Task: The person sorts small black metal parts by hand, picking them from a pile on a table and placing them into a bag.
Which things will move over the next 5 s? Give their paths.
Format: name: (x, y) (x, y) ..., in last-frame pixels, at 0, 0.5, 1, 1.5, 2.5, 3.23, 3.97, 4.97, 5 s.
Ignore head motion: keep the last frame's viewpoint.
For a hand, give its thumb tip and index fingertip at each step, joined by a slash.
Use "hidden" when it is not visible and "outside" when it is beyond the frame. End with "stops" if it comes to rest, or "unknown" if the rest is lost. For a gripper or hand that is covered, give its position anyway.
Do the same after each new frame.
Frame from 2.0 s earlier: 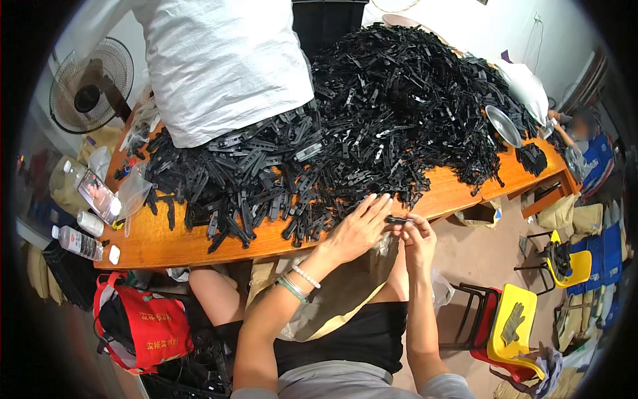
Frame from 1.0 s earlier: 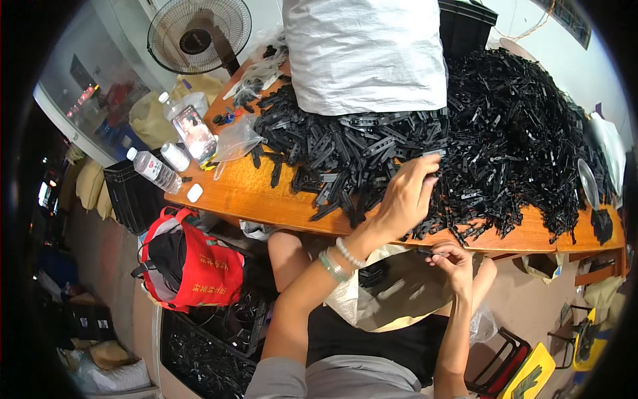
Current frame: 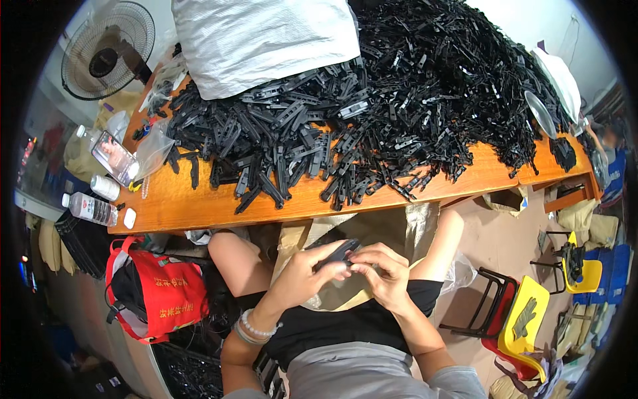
black slotted housing piece: hidden hidden hidden (254, 193) (347, 246) (352, 262) hidden hidden hidden
thin black insert clip: (401, 190) (401, 190) (401, 190) (406, 190) (356, 254) (358, 260) hidden hidden hidden
left hand: (344, 265)/(348, 242) (343, 277)/(344, 254) (347, 280)/(347, 257) (263, 202)/(263, 198) (341, 252)/(348, 245) (346, 274)/(347, 252) (287, 181)/(277, 180) (282, 187)/(276, 193) (283, 188)/(277, 194)
right hand: (351, 265)/(352, 258) (350, 270)/(349, 248) (353, 269)/(354, 252) (408, 195)/(411, 190) (353, 262)/(357, 251) (352, 268)/(358, 251) (371, 188)/(368, 178) (381, 171)/(382, 159) (384, 166)/(386, 155)

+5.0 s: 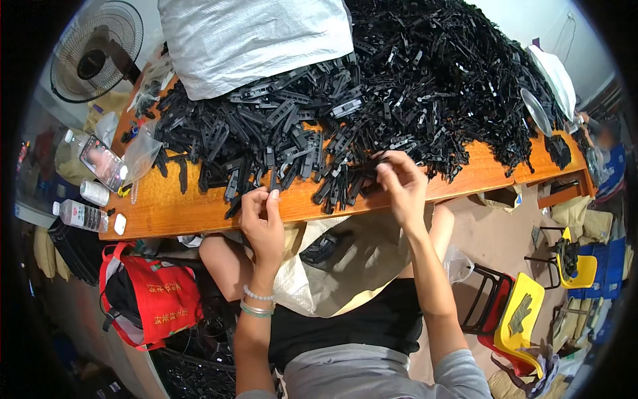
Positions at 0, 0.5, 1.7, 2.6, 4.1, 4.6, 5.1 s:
black slotted housing piece: (273, 184) (312, 208) (342, 249) hidden hidden hidden hidden
thin black insert clip: (373, 166) (335, 219) (350, 246) hidden hidden hidden hidden
black slotted housing piece: hidden hidden hidden hidden (329, 206) (336, 245) (331, 255)
thin black insert clip: hidden hidden hidden hidden (341, 218) (345, 246) (339, 257)
left hand: (273, 192)/(268, 199) (305, 207)/(313, 202) (340, 260)/(336, 238) (300, 157)/(302, 151) (325, 212)/(327, 194) (336, 260)/(333, 232) (331, 269)/(331, 249)
right hand: (378, 168)/(380, 156) (347, 207)/(336, 199) (346, 250)/(347, 234) (368, 169)/(364, 159) (341, 219)/(337, 212) (344, 253)/(343, 220) (341, 263)/(336, 238)

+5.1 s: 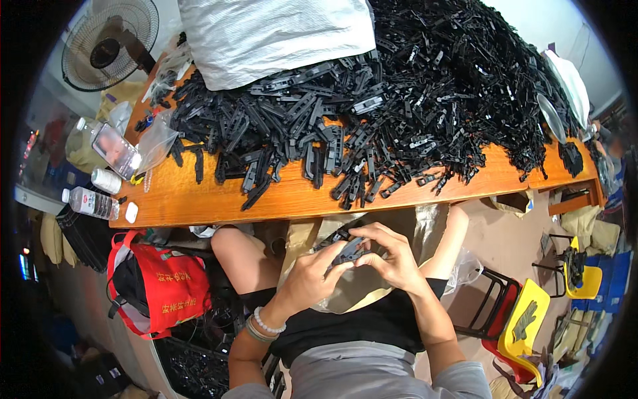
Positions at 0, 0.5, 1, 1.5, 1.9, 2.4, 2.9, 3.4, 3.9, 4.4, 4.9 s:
black slotted housing piece: (309, 162) (309, 162) (309, 162) (309, 162) (312, 179) (316, 201) (344, 230) (352, 247) (354, 247) (358, 242) (367, 237)
thin black insert clip: hidden hidden hidden hidden (376, 166) (348, 219) (351, 236) (361, 248) (363, 247) (364, 242) (371, 240)
left hand: (346, 265)/(347, 245) (345, 266)/(352, 256) (346, 267)/(349, 253) (315, 207)/(314, 200) (336, 150)/(319, 148) (322, 198)/(310, 187) (348, 243)/(345, 220) (352, 259)/(351, 236) (353, 260)/(351, 237) (350, 258)/(351, 235) (364, 260)/(358, 233)
right hand: (356, 259)/(353, 234) (359, 258)/(358, 243) (359, 258)/(358, 245) (373, 222)/(374, 215) (368, 163)/(379, 163) (358, 227)/(352, 216) (356, 244)/(359, 226) (360, 250)/(361, 234) (362, 249)/(361, 237) (353, 250)/(355, 228) (361, 249)/(361, 229)

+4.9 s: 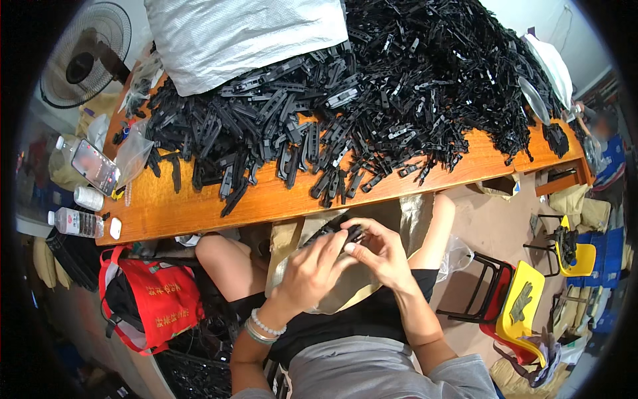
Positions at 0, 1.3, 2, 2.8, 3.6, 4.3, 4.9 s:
black slotted housing piece: (292, 170) (320, 260) (335, 254) hidden hidden hidden hidden
black slotted housing piece: hidden (282, 162) (282, 162) (284, 162) (320, 218) (337, 246) (331, 250)
thin black insert clip: hidden hidden hidden (345, 185) (321, 239) (346, 249) (338, 252)
left hand: (350, 258)/(341, 231) (316, 239)/(327, 236) (332, 267)/(328, 244) (284, 171)/(280, 167) (311, 223)/(319, 213) (334, 260)/(331, 236) (327, 261)/(325, 240)
right hand: (346, 247)/(344, 227) (333, 259)/(328, 248) (346, 259)/(345, 232) (344, 193)/(349, 182) (332, 243)/(327, 235) (338, 256)/(343, 227) (342, 251)/(343, 235)

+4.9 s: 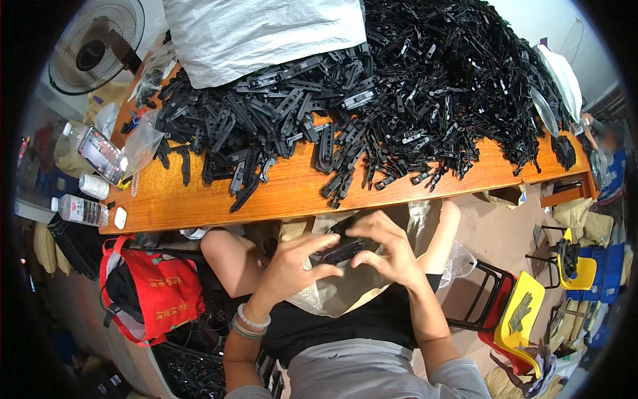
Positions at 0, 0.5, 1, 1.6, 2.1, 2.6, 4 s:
black slotted housing piece: (244, 197) (256, 197) (318, 241) (334, 248) (340, 257) (339, 261) hidden
thin black insert clip: hidden (349, 189) (345, 230) (342, 259) (348, 262) (350, 259) hidden
black slotted housing piece: hidden (269, 168) (269, 168) (269, 168) (269, 168) (269, 168) (320, 234)
thin black insert clip: hidden hidden (333, 198) (333, 198) (333, 198) (333, 198) (330, 246)
left hand: (335, 262)/(335, 241) (253, 200)/(247, 195) (306, 244)/(308, 235) (329, 252)/(333, 241) (337, 268)/(337, 246) (343, 269)/(340, 250) (308, 237)/(320, 226)
right hand: (351, 252)/(353, 236) (361, 192)/(354, 181) (352, 236)/(346, 225) (341, 267)/(345, 256) (345, 268)/(354, 228) (346, 266)/(350, 247) (333, 248)/(333, 238)

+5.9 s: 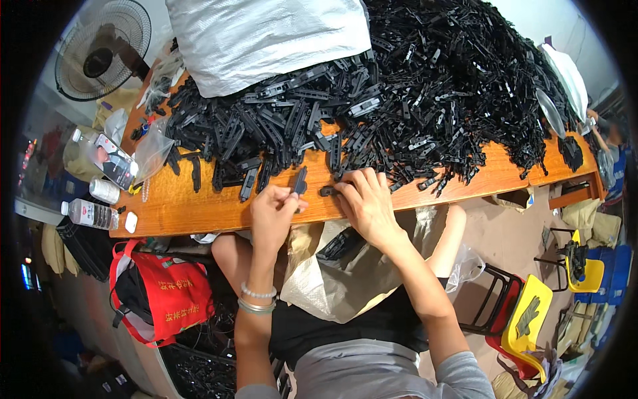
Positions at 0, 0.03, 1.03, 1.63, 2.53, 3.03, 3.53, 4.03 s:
black slotted housing piece: (298, 185) (298, 188) (338, 248) (326, 267) hidden hidden hidden hidden
thin black insert clip: (334, 190) (333, 190) (347, 250) (331, 267) hidden hidden hidden hidden
black slotted housing piece: (248, 184) (248, 184) (248, 184) (248, 184) (249, 211) (283, 217) (336, 237) (344, 247)
thin black insert clip: hidden hidden (339, 186) (339, 186) (346, 187) (352, 205) (351, 242) (353, 250)
left hand: (295, 192)/(292, 197) (292, 195)/(290, 199) (335, 261)/(332, 241) (306, 232)/(296, 219) (260, 209)/(250, 212) (292, 214)/(284, 209) (338, 243)/(340, 225) (350, 260)/(344, 233)
right hand: (342, 197)/(340, 185) (342, 197)/(340, 185) (347, 255)/(343, 231) (348, 240)/(347, 223) (345, 197)/(342, 178) (357, 205)/(355, 186) (348, 246)/(349, 235) (354, 255)/(354, 246)

